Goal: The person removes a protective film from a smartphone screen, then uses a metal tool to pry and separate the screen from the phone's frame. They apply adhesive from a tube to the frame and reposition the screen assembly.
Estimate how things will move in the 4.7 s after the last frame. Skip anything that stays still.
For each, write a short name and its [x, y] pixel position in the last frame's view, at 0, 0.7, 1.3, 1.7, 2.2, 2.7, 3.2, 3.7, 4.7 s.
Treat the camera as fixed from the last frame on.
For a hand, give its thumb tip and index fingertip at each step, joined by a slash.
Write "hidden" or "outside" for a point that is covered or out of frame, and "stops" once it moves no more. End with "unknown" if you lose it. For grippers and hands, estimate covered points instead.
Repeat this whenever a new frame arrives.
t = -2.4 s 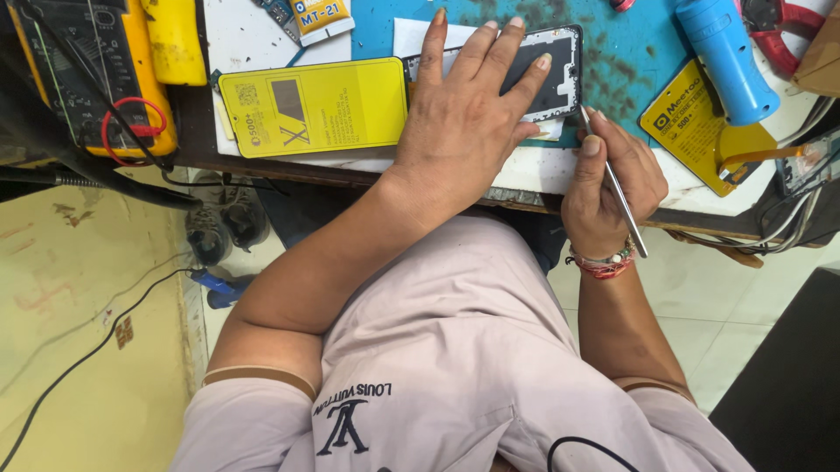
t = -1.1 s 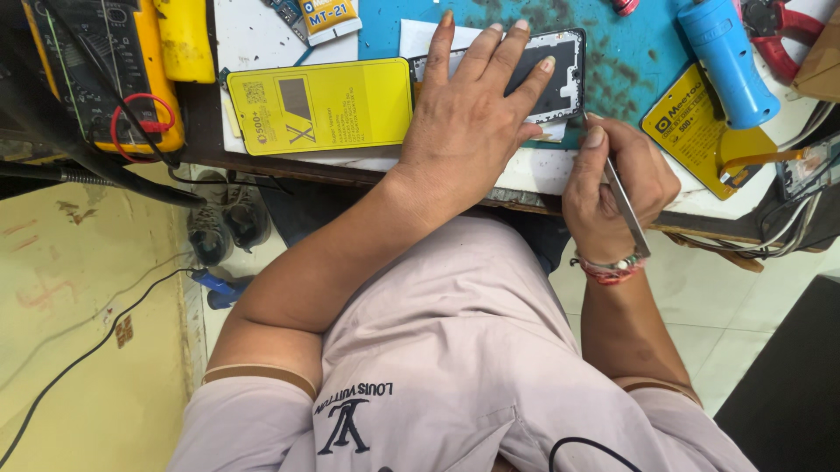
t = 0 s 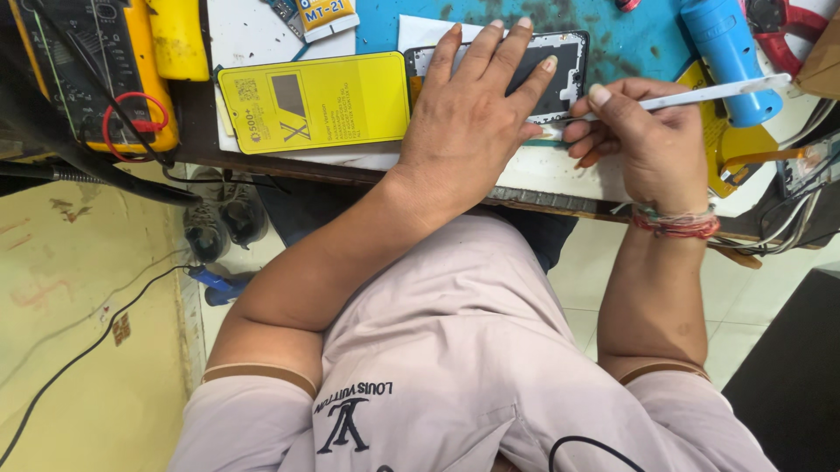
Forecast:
metal tweezers: [676, 100] [647, 128] [643, 198] [506, 200] [554, 203] [520, 218] [511, 255] hidden hidden
smartphone frame: [499, 81] [499, 81] [499, 81] [504, 84] [499, 88] [501, 95] [502, 95] [500, 97] [571, 111]
left hand: [539, 132]/[549, 59] [539, 141]/[557, 53] [516, 234]/[466, 222] [492, 179]/[472, 77] [495, 180]/[464, 78] [493, 187]/[470, 84] [487, 181]/[468, 85] [497, 186]/[476, 86] [564, 130]/[593, 16]
right hand: [601, 91]/[586, 110] [601, 101]/[576, 111] [608, 169]/[597, 142] [519, 178]/[493, 125] [580, 175]/[576, 128] [539, 214]/[532, 148] [513, 223]/[495, 185] [581, 164]/[587, 161] [721, 235]/[717, 240]

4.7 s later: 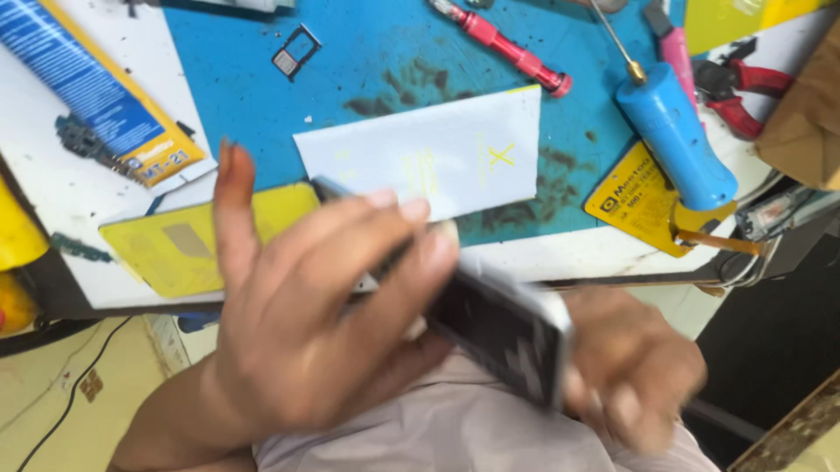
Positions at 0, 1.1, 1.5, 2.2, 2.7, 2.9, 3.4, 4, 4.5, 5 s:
metal tweezers: hidden [581, 227] [559, 240] [529, 252] [526, 245] [523, 244] [525, 252] [574, 232] [546, 242] [533, 249]
smartphone frame: [453, 295] [400, 162] [406, 163] [397, 166] stops
left hand: [449, 313]/[442, 238] [460, 222]/[460, 164] [452, 217]/[467, 167] [452, 224]/[464, 161] stops
right hand: [630, 404]/[629, 401] [548, 196]/[559, 176] [526, 197]/[534, 192] [507, 200]/[515, 193] [503, 200]/[511, 194] [498, 196]/[507, 187] [497, 202]/[503, 193] [520, 189]/[526, 182] [507, 188]/[512, 190] [495, 195]/[501, 203]

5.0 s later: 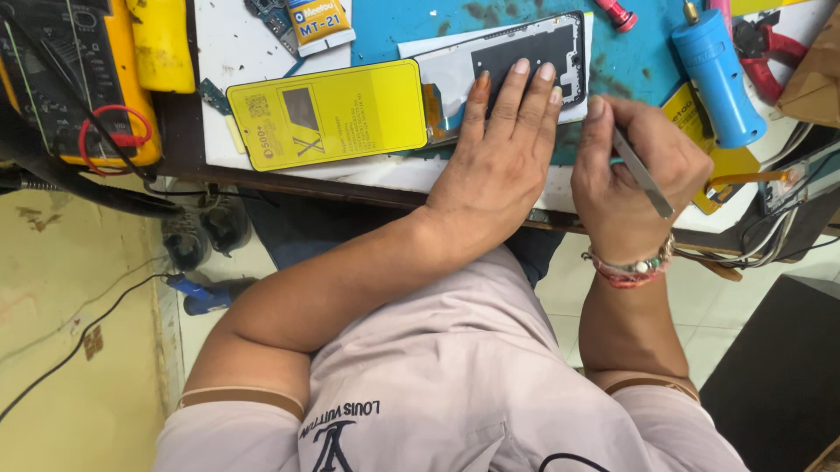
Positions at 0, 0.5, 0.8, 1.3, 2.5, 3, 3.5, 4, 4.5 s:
metal tweezers: [630, 157] [657, 142] [661, 142] [677, 116] [599, 165] [624, 151] [629, 147] [648, 129] [631, 127]
right hand: [603, 100]/[602, 112] [611, 96]/[612, 124] [616, 91]/[613, 115] [618, 79]/[615, 103] [582, 113]/[593, 109] [603, 105]/[616, 81] [605, 102]/[614, 83] [619, 85]/[625, 64] [608, 110]/[614, 80]

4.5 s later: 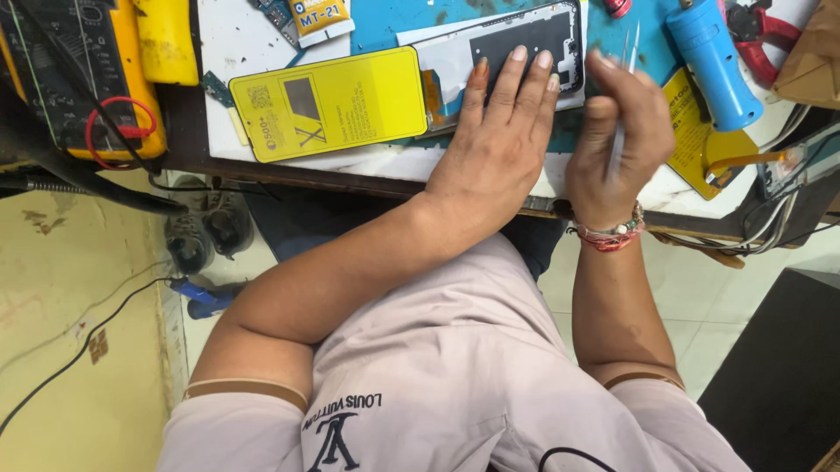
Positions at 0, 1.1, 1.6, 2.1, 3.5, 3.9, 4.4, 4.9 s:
metal tweezers: [622, 108] [653, 110] [611, 65] stops
phone screen with yellow film: [328, 104] [328, 104] [328, 104] [328, 104] [354, 67] [322, 81] stops
yellow and blue adhesive tube: [320, 16] [320, 16] [305, 11] [287, 6] [613, 15] [544, 137] [545, 125] [523, 34]
left hand: [531, 141]/[550, 72] [537, 141]/[578, 70] unknown
right hand: [601, 95]/[606, 66] [621, 95]/[638, 64] [637, 114]/[639, 95] [535, 165]/[539, 151] [623, 46]/[610, 23] [584, 155]/[557, 125] [560, 161]/[563, 121] [528, 34]/[541, 13]

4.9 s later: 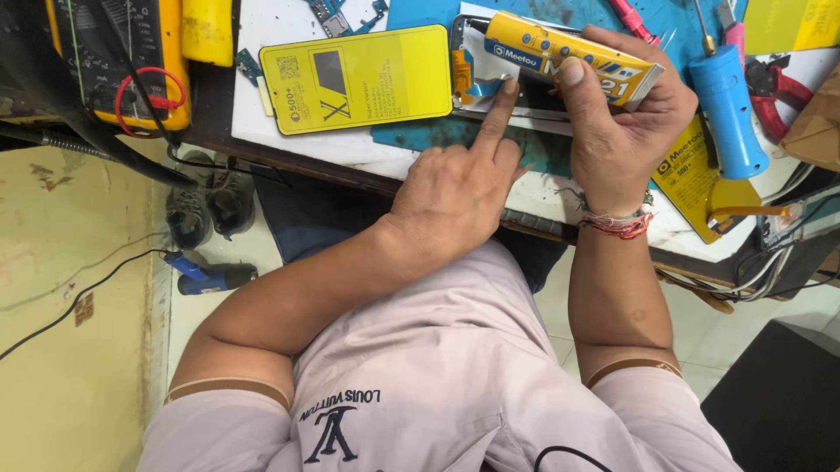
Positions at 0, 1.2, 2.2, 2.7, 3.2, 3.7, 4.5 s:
yellow and blue adhesive tube: [567, 59] [589, 70] [694, 93] [715, 108] [706, 123] [676, 168] [697, 176]
right hand: [576, 61]/[590, 42] [595, 64]/[620, 48] [700, 80]/[716, 74] [722, 103]/[740, 93] [708, 115]/[724, 110] [681, 158]/[692, 154] [701, 169]/[720, 166]

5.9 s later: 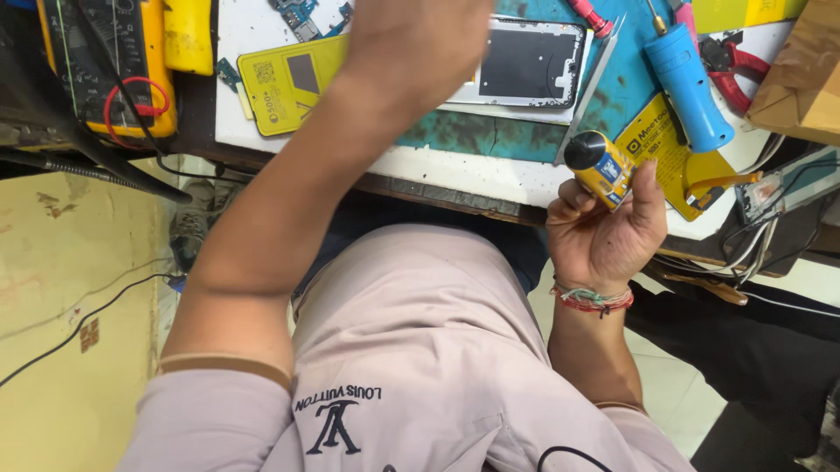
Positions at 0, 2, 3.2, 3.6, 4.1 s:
phone screen with yellow film: [315, 79] [573, 24] outside stops
yellow and blue adhesive tube: [604, 170] [643, 157] [477, 61] [479, 63] [476, 80]
left hand: [466, 8]/[472, 11] outside [427, 117]/[389, 53] stops
right hand: [658, 166]/[612, 155] [678, 172]/[654, 154] [482, 70]/[505, 42] [481, 72]/[504, 44] [474, 83]/[495, 62]

